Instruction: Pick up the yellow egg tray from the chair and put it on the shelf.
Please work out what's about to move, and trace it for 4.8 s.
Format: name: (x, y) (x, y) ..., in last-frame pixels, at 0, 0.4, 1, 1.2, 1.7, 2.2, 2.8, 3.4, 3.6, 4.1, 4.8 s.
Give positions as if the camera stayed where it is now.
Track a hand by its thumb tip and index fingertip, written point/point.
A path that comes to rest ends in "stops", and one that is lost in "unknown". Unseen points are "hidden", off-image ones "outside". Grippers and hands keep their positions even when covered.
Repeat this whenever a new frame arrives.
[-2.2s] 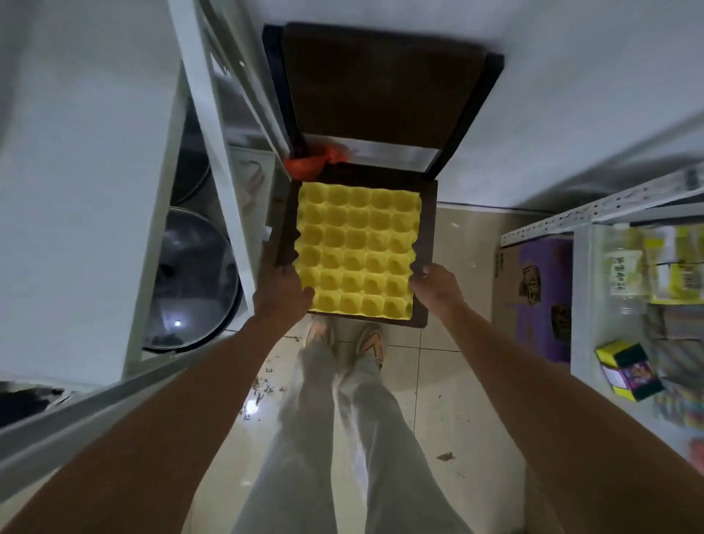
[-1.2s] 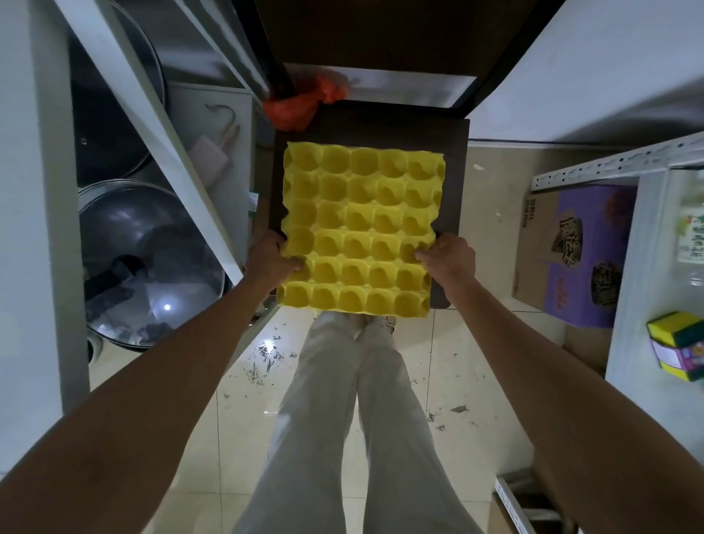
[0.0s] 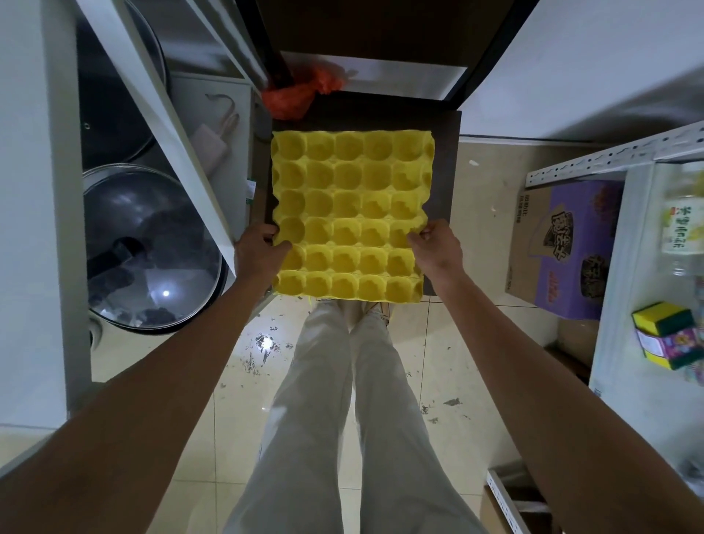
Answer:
yellow egg tray: (351, 216) (347, 221) (363, 218) (365, 221) (367, 220) (367, 218) (361, 220) (335, 217) (335, 211) (346, 188) (317, 192)
yellow egg tray: hidden hidden hidden hidden hidden hidden hidden hidden (414, 185) (420, 181) (372, 192)
left hand: (289, 244)/(279, 231) (297, 271)/(285, 260) (299, 253)/(297, 247) (304, 247)/(298, 237) (304, 241)/(300, 234) (309, 223)/(303, 221) (303, 213)/(301, 225) (462, 227)/(383, 215) (425, 222)/(376, 205) (400, 187)/(352, 178) (336, 190)/(321, 191)
right hand: (414, 234)/(423, 232) (410, 235)/(421, 234) (419, 237)/(426, 223) (417, 248)/(416, 225) (419, 251)/(405, 227) (406, 238)/(397, 220) (418, 208)/(397, 218) (413, 202)/(385, 218) (397, 217)/(383, 215) (411, 224)/(384, 228) (359, 207)/(376, 187)

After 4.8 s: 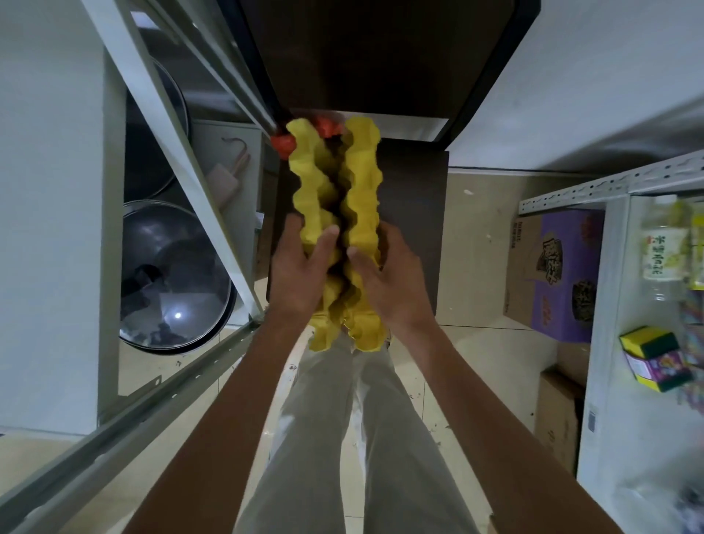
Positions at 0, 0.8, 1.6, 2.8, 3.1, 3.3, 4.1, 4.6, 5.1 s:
yellow egg tray: (316, 229) (283, 231) (344, 263) outside outside outside outside outside outside
yellow egg tray: (362, 229) (395, 242) (420, 235) stops
left hand: (332, 227)/(320, 228) (314, 237)/(287, 235) (359, 262)/(367, 261) outside/(672, 446) outside outside outside outside outside
right hand: (351, 242)/(367, 223) (433, 268)/(428, 266) (369, 255)/(372, 253) outside outside outside outside outside outside

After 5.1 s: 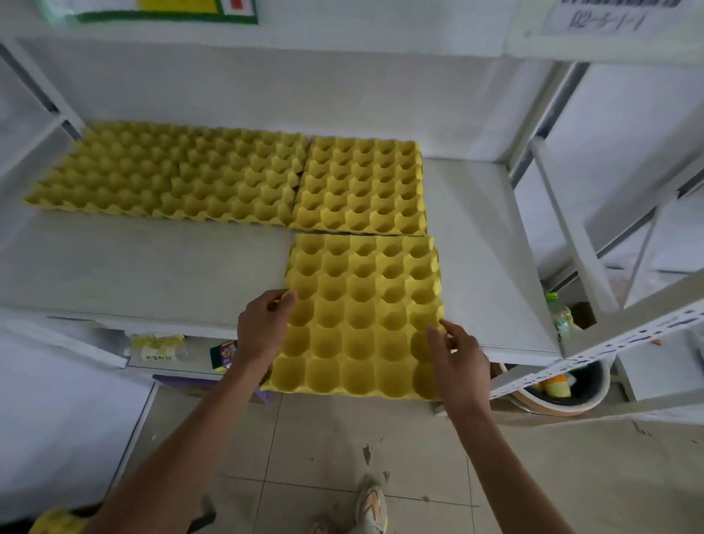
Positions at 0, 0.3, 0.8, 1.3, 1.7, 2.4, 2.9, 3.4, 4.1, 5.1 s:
yellow egg tray: (359, 312) (356, 307) (337, 312) (331, 329) (324, 331) (345, 304) (348, 302) (350, 300) (366, 291) (366, 291)
left hand: (291, 288)/(291, 292) (289, 282)/(292, 286) (267, 287)/(269, 288) (249, 298)/(247, 294) (248, 343)/(251, 345) (291, 355)/(292, 357) (295, 345)/(272, 298) (299, 332)/(274, 289) (163, 419)/(108, 389) outside
right hand: (437, 326)/(440, 320) (429, 325)/(434, 321) (410, 327)/(416, 323) (404, 325)/(412, 318) (384, 280)/(382, 269) (417, 291)/(427, 265) (423, 286)/(428, 267) (423, 287)/(428, 269) (280, 326)/(281, 278) outside

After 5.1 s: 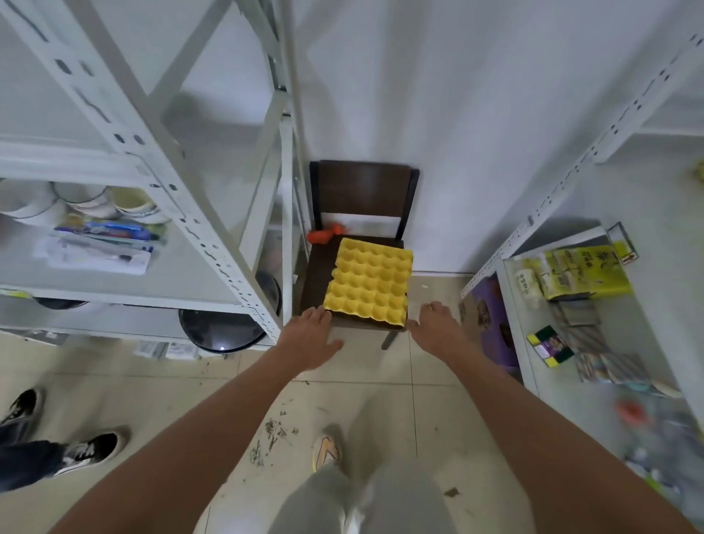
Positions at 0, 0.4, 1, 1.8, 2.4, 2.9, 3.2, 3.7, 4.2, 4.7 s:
yellow egg tray: (371, 281) (371, 281) (371, 281) (423, 282) (555, 330) (642, 437) (629, 415) (663, 345) (651, 330) (668, 340)
left hand: (342, 335)/(325, 308) (356, 314)/(341, 301) (348, 286)/(335, 278) (398, 245)/(391, 244) (553, 254)/(550, 253) (651, 369)/(629, 360) (632, 345)/(613, 349) (685, 266)/(664, 257) (682, 256)/(673, 247) (694, 263)/(695, 252)
right hand: (413, 318)/(426, 313) (420, 306)/(429, 303) (409, 287)/(418, 289) (459, 292)/(460, 296) (629, 380)/(659, 393) outside outside outside outside outside

